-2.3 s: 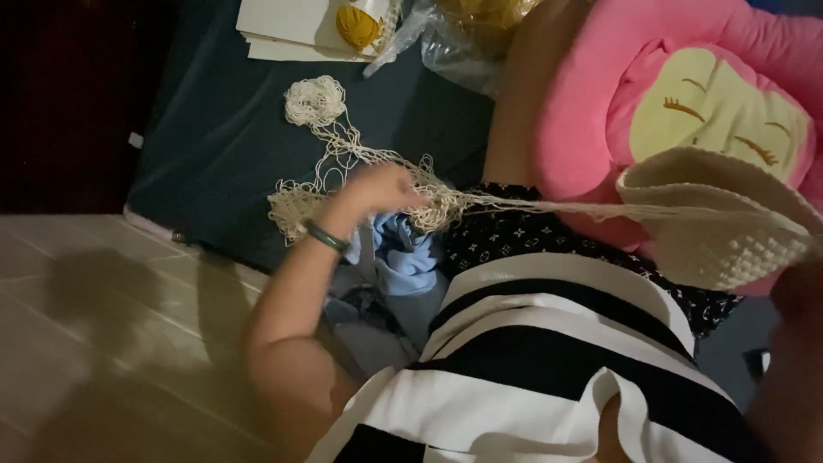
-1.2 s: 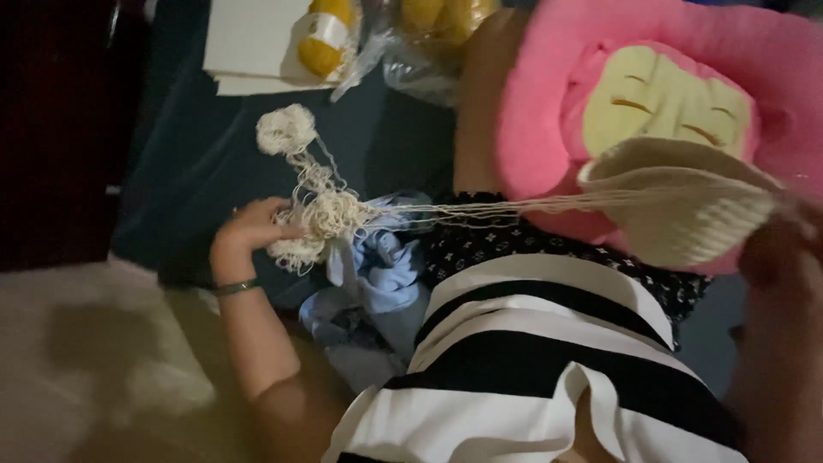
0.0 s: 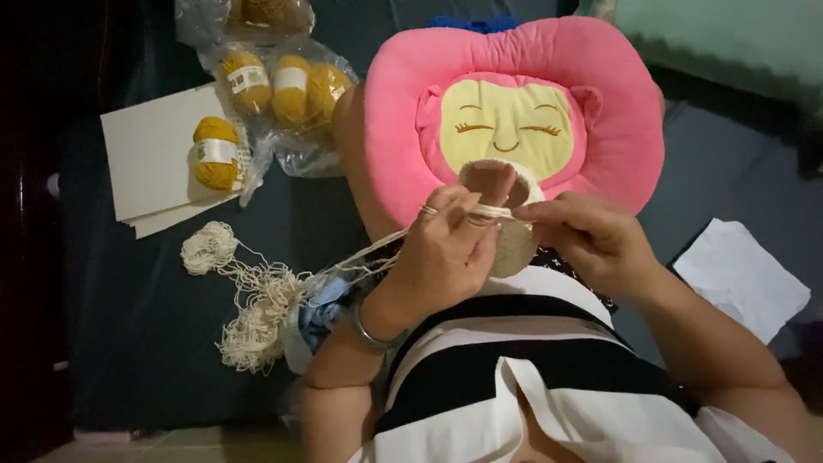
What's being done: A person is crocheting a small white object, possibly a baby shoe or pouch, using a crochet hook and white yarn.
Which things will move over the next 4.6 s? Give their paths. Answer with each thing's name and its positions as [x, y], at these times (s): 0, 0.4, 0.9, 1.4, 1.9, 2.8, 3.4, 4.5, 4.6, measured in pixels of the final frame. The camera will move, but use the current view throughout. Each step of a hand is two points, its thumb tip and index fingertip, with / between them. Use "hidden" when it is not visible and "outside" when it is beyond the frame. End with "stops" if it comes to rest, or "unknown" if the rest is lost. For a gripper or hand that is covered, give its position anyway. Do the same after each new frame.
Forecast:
white crocheted pouch: [504, 216] [499, 219] [508, 237] [507, 241] [495, 242] [508, 231] [487, 190] [491, 201] [485, 199]
metal crochet hook: [525, 216] [524, 219] [552, 230] [567, 236] [578, 262] [555, 223] [546, 210] [565, 212] [566, 220]
left hand: [493, 227]/[507, 199] [518, 231]/[467, 154] [520, 249]/[489, 143] [520, 256]/[531, 212] [513, 282]/[503, 266] [507, 238]/[515, 227] [504, 215]/[506, 216] [509, 228]/[519, 165] [507, 227]/[519, 191]
right hand: [543, 226]/[522, 215] [534, 231]/[544, 205] [565, 228]/[555, 234] [603, 235]/[581, 233] [614, 260]/[594, 261] [572, 235]/[541, 216] [603, 219]/[535, 209] [583, 214]/[547, 205] [589, 222]/[555, 214]

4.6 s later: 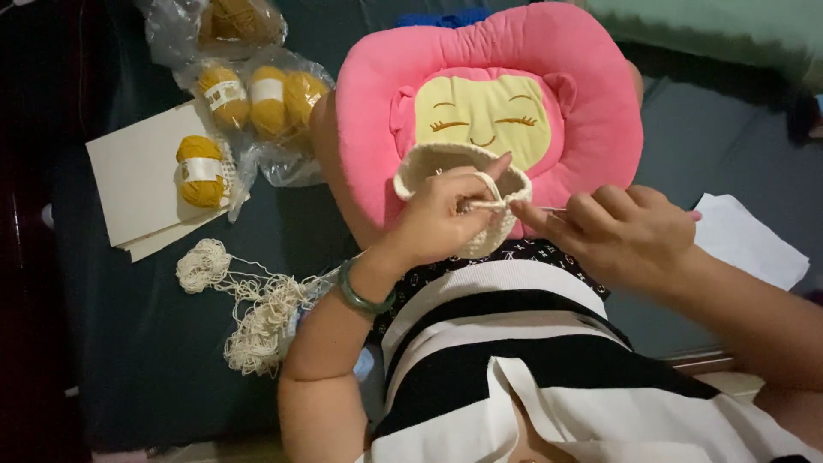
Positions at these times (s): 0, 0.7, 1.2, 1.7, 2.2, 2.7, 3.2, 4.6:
white crocheted pouch: [465, 193] [476, 205] [481, 210] [487, 198] [489, 201] [496, 205] stops
metal crochet hook: [547, 208] [515, 207] [516, 221] [545, 210] [528, 201] [533, 203] [541, 215] [541, 210]
left hand: [491, 219]/[500, 182] [506, 224]/[506, 212] [496, 229]/[507, 210] [503, 209]/[508, 178] [511, 212]/[489, 155] [521, 221]/[497, 156] [510, 229]/[504, 193] [514, 225]/[519, 203]
right hand: [569, 209]/[535, 203] [545, 216]/[513, 200] [561, 219]/[516, 218] [570, 217]/[515, 205] [543, 209]/[526, 196] [538, 215]/[534, 199] [572, 214]/[547, 215] [540, 229]/[548, 198]

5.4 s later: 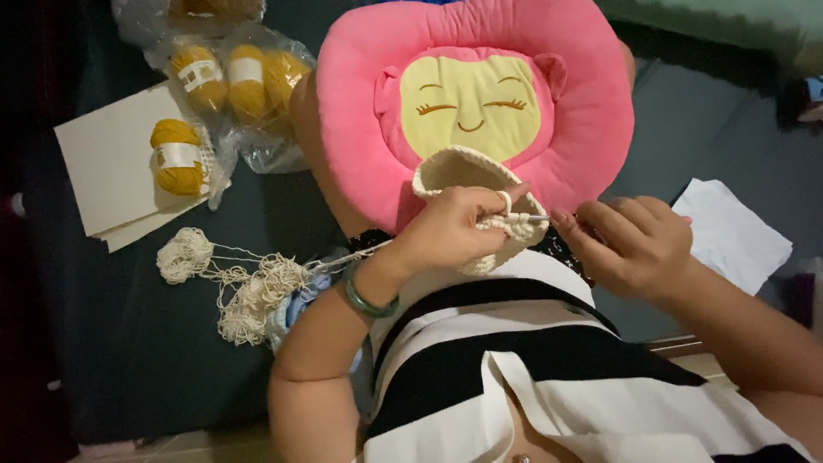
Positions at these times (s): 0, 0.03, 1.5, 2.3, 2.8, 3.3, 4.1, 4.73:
metal crochet hook: [545, 217] [545, 218] [560, 235] [551, 241] [554, 245] [527, 216] [514, 212] [509, 215]
left hand: [491, 238]/[473, 227] [490, 237]/[473, 224] [503, 252]/[521, 258] [498, 250]/[481, 241] [497, 250]/[483, 242] [514, 240]/[507, 242] [527, 230]/[498, 230] [486, 226]/[503, 212]
right hand: [575, 218]/[560, 217] [575, 220]/[560, 218] [590, 229]/[574, 230] [575, 239]/[564, 234] [587, 241]/[562, 240] [559, 226]/[521, 210] [567, 208]/[523, 204] [555, 219]/[516, 206]

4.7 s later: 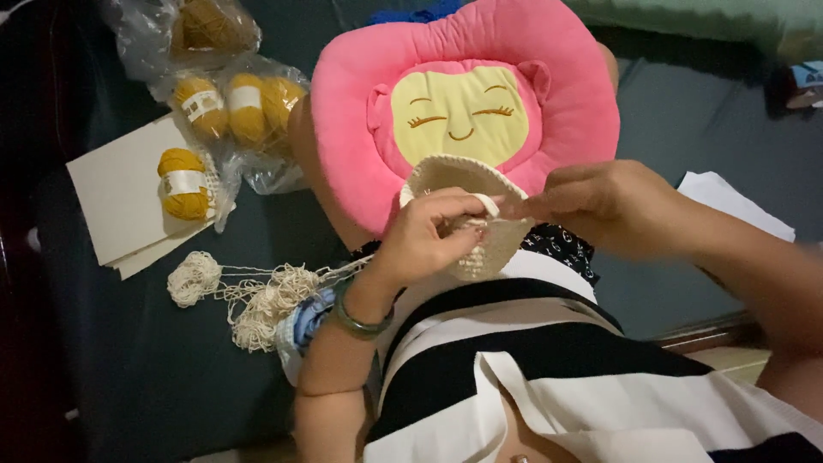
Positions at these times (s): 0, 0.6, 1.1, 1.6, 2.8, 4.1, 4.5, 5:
white crocheted pouch: [471, 212] [461, 202] [445, 183] [466, 184] [472, 197] [472, 215] [478, 216] [462, 212]
metal crochet hook: [502, 216] [545, 211] [528, 200] [515, 191] [527, 209] [548, 233] [516, 210] [496, 219]
left hand: [480, 228]/[496, 213] [486, 214]/[498, 191] [486, 196]/[492, 172] [499, 199]/[485, 155] [525, 222]/[511, 181] [521, 250]/[492, 251] [491, 234]/[501, 209] [481, 230]/[500, 199]
right hand: [547, 217]/[508, 207] [565, 218]/[508, 208] [534, 207]/[501, 189] [525, 196]/[521, 186] [535, 220]/[526, 196] [572, 233]/[551, 227] [547, 217]/[511, 202] [582, 203]/[507, 213]

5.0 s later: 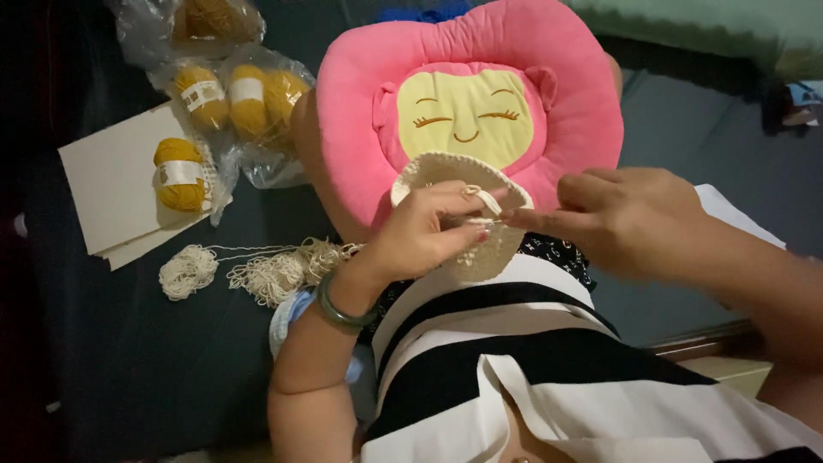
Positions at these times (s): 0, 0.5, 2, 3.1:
white crocheted pouch: [468, 212] [465, 169] [491, 200] [479, 207]
metal crochet hook: [502, 220] [530, 177] [527, 208] [537, 213]
left hand: [486, 230]/[507, 200] [506, 182]/[490, 139] [515, 221]/[511, 188] [518, 228]/[515, 223]
right hand: [588, 207]/[513, 215] [544, 189]/[522, 167] [540, 219]/[543, 194] [542, 224]/[537, 211]

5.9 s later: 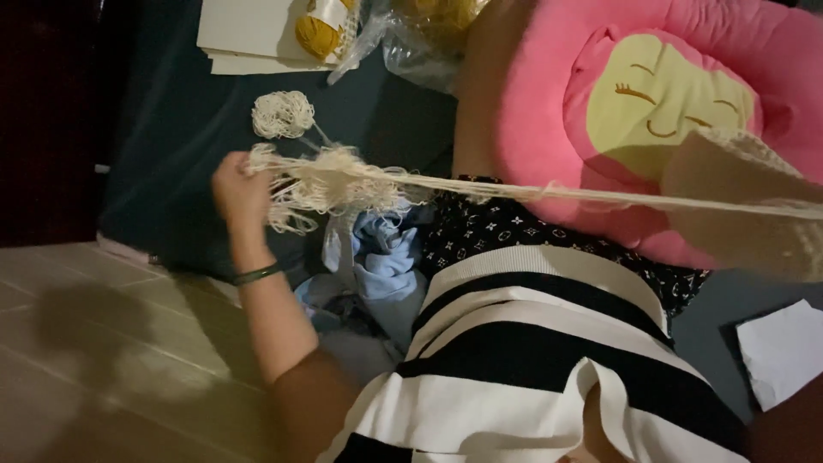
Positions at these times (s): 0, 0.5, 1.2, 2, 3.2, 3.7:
white crocheted pouch: hidden hidden [687, 195] [693, 204] [658, 249] [653, 248]
metal crochet hook: hidden hidden hidden [726, 210] [710, 251] [700, 251]
tangled pile of white yarn: [321, 186] [250, 237] [307, 258] stops
left hand: [270, 178]/[263, 163] [189, 227]/[178, 235] [568, 215]/[570, 159] [686, 208]/[756, 155] [663, 283]/[695, 215] [666, 285]/[696, 217]

